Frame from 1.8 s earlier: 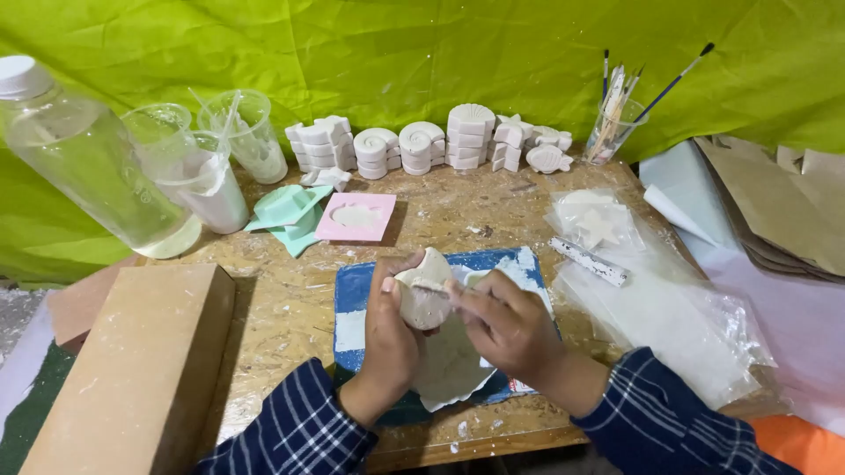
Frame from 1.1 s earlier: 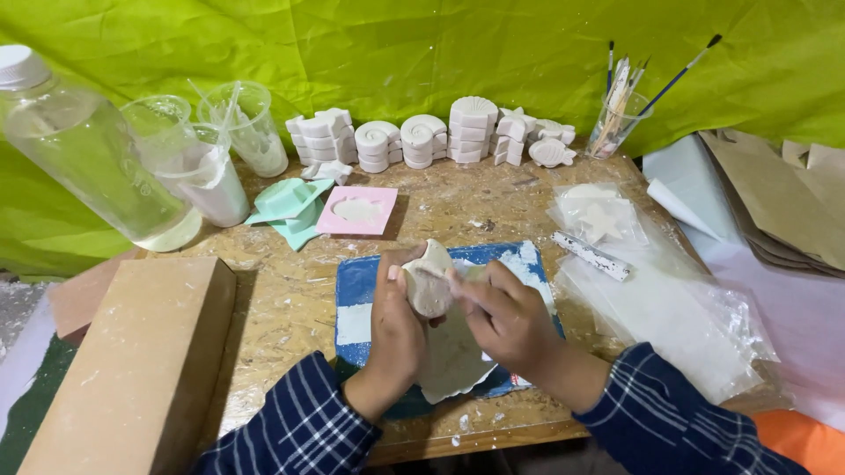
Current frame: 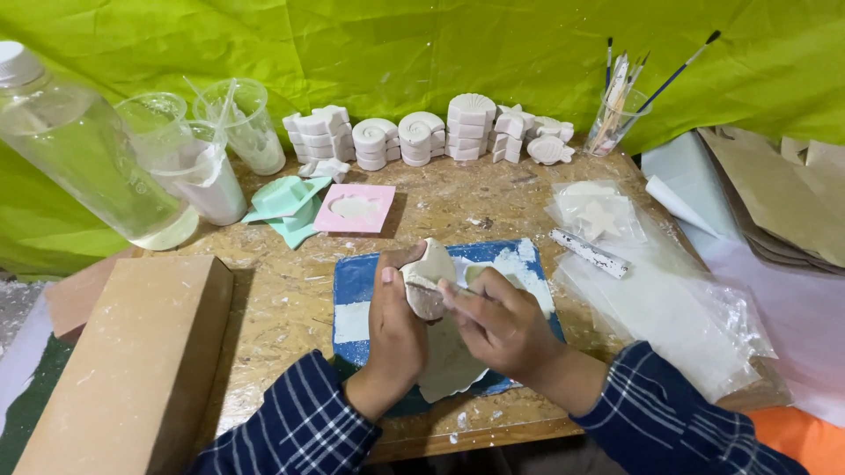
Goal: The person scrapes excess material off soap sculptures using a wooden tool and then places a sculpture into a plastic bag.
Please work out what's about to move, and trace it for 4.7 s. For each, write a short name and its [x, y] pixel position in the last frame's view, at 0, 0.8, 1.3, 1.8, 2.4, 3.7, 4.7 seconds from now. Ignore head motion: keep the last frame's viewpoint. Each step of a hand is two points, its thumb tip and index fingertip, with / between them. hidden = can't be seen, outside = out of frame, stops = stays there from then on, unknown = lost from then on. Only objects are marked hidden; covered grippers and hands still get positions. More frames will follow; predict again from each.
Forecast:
wooden scraping stick: [433, 285] [440, 287] [440, 279] [438, 291] [436, 285] [451, 265] [440, 281]
left hand: [385, 269]/[433, 251] [384, 268]/[421, 253] [388, 266]/[426, 265] [390, 268]/[430, 260] [376, 266]/[426, 247] [358, 257]/[408, 238] [381, 266]/[418, 255]
right hand: [460, 299]/[445, 295] [457, 307]/[448, 288] [457, 304]/[452, 285] [461, 311]/[450, 291] [464, 299]/[440, 289] [471, 278]/[459, 278] [456, 296]/[456, 288]

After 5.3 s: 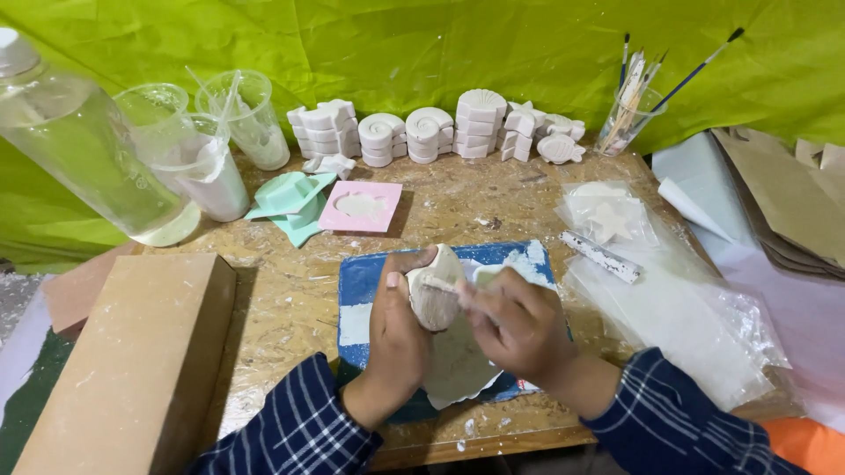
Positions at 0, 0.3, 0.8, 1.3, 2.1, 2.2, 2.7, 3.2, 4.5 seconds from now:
white shell-shaped soap sculpture: [434, 289] [432, 286] [435, 286] [434, 288] [421, 282] stops
wooden scraping stick: [450, 286] [442, 309] [440, 310] [442, 311] [443, 312] [451, 289] [450, 302] [442, 307] [447, 311]
left hand: [396, 273]/[436, 267] [394, 277]/[434, 265] [392, 283]/[432, 261] [393, 278]/[434, 266] [373, 272]/[416, 253] [377, 273]/[418, 256] [364, 273]/[407, 253] stops
right hand: [469, 304]/[462, 289] [460, 323]/[457, 313] [459, 320]/[450, 306] [461, 322]/[455, 308] [462, 321]/[454, 308] [466, 304]/[462, 291] [468, 309]/[464, 300] [461, 313]/[454, 313] [463, 316]/[457, 305]

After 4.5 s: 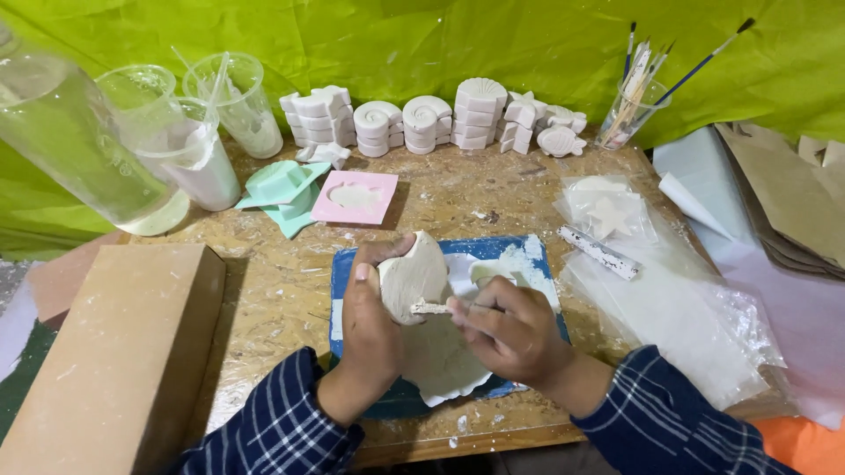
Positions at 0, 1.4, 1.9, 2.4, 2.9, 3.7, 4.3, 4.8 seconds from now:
white shell-shaped soap sculpture: [413, 278] [432, 256] [428, 253] [415, 247] [439, 265] [438, 275] [423, 251] [395, 242]
wooden scraping stick: [441, 309] [470, 246] [492, 231] [478, 251] [481, 242] [484, 243] [500, 246] [481, 302]
left hand: [362, 268]/[408, 250] [456, 294]/[442, 241] [450, 289]/[445, 242] [425, 275]/[433, 240] [448, 300]/[457, 257] [445, 323]/[448, 239] [385, 249]/[425, 225] [342, 225]/[395, 219]
right hand: [458, 313]/[451, 302] [486, 281]/[482, 254] [515, 254]/[511, 230] [501, 258]/[499, 247] [503, 262]/[496, 243] [508, 260]/[489, 233] [519, 261]/[507, 238] [521, 314]/[487, 297]

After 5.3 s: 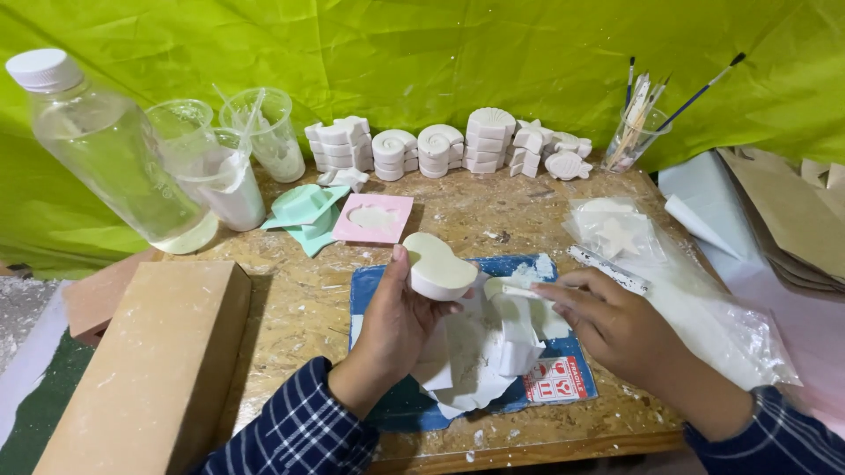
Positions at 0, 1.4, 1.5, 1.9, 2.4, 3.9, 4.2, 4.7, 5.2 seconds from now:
white shell-shaped soap sculpture: [437, 267] [437, 307] [436, 305] [444, 309] stops
wooden scraping stick: [528, 292] [464, 293] [461, 298] [474, 282] [473, 278] [458, 301] [468, 284] [455, 303] [469, 281]
left hand: [400, 251]/[443, 246] [403, 267]/[461, 269] [402, 263]/[456, 267] [411, 269]/[469, 269] [408, 265]/[463, 267] [408, 266]/[460, 277] stops
right hand: [565, 313]/[535, 287] [500, 305]/[474, 289] [495, 311]/[469, 296] [501, 295]/[483, 282] [496, 295]/[485, 272] [486, 313]/[471, 293] [493, 297]/[482, 280] [475, 319]/[466, 300] [488, 300]/[481, 276]

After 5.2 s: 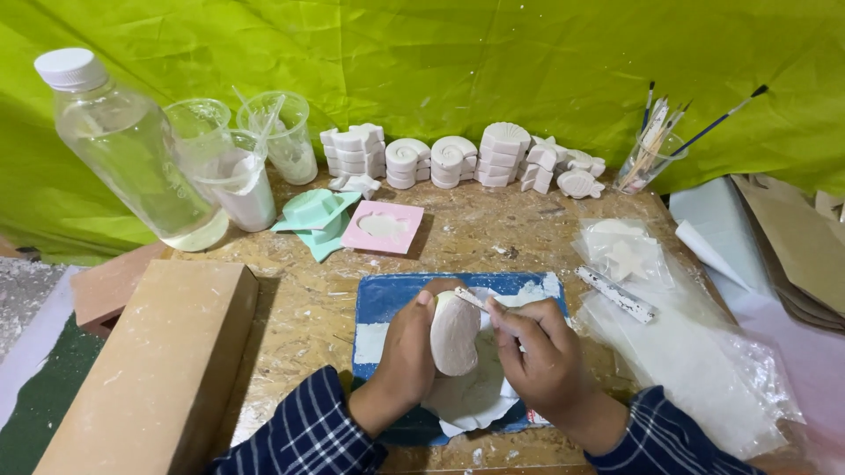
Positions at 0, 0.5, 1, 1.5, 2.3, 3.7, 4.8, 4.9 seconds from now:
white shell-shaped soap sculpture: [454, 332] [455, 333] [454, 334] [454, 334] [456, 331] [441, 321] stops
wooden scraping stick: [479, 303] [475, 305] [475, 308] [478, 316] [459, 339] [458, 357] [470, 322] [464, 334]
left hand: [425, 292]/[473, 298] [424, 292]/[470, 300] [424, 294]/[468, 300] [421, 293]/[471, 301] [422, 291]/[472, 300] [410, 279]/[462, 291] [410, 276]/[458, 286] [408, 276]/[456, 285]
right hand: [497, 323]/[492, 300] [493, 325]/[488, 303] [490, 328]/[486, 306] [495, 332]/[490, 312] [486, 353]/[473, 333] [489, 360]/[471, 348] [490, 333]/[482, 316] [486, 342]/[476, 330]

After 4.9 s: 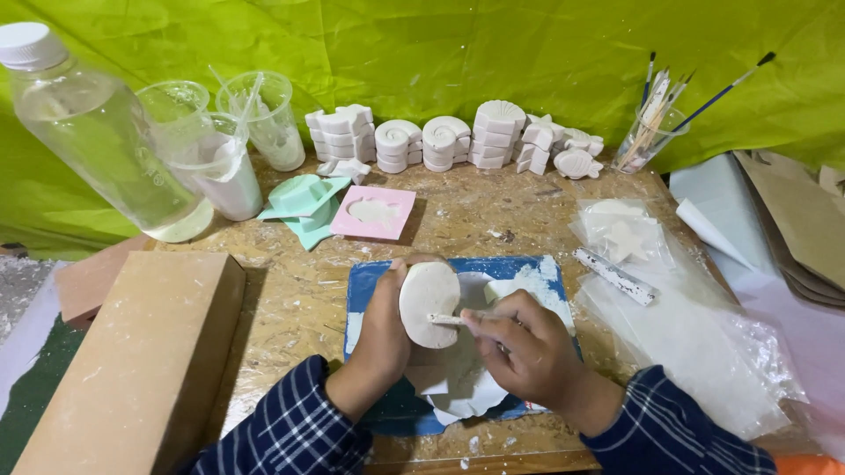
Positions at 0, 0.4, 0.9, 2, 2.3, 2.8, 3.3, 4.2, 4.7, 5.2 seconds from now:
white shell-shaped soap sculpture: [429, 305] [427, 302] [418, 287] [426, 294] [432, 296] [441, 306] [433, 298] [437, 309] [448, 321] [443, 292]
wooden scraping stick: [457, 321] [457, 315] [464, 301] [462, 288] [465, 284] [468, 288] [493, 268] [465, 302] [485, 277] [514, 254]
left hand: [395, 261]/[447, 270] [388, 264]/[440, 264] [373, 269]/[413, 250] [388, 296]/[413, 257] [393, 297]/[417, 256] [398, 305]/[425, 263] [389, 275]/[431, 261] [399, 268]/[456, 268] [412, 273]/[464, 281] [436, 277]/[447, 268]
right hand: [479, 329]/[469, 316] [484, 325]/[471, 307] [483, 316]/[478, 295] [478, 311]/[470, 290] [474, 308]/[474, 299] [485, 307]/[480, 285] [511, 283]/[503, 266] [497, 307]/[472, 297] [508, 289]/[494, 277] [529, 265]/[527, 251]

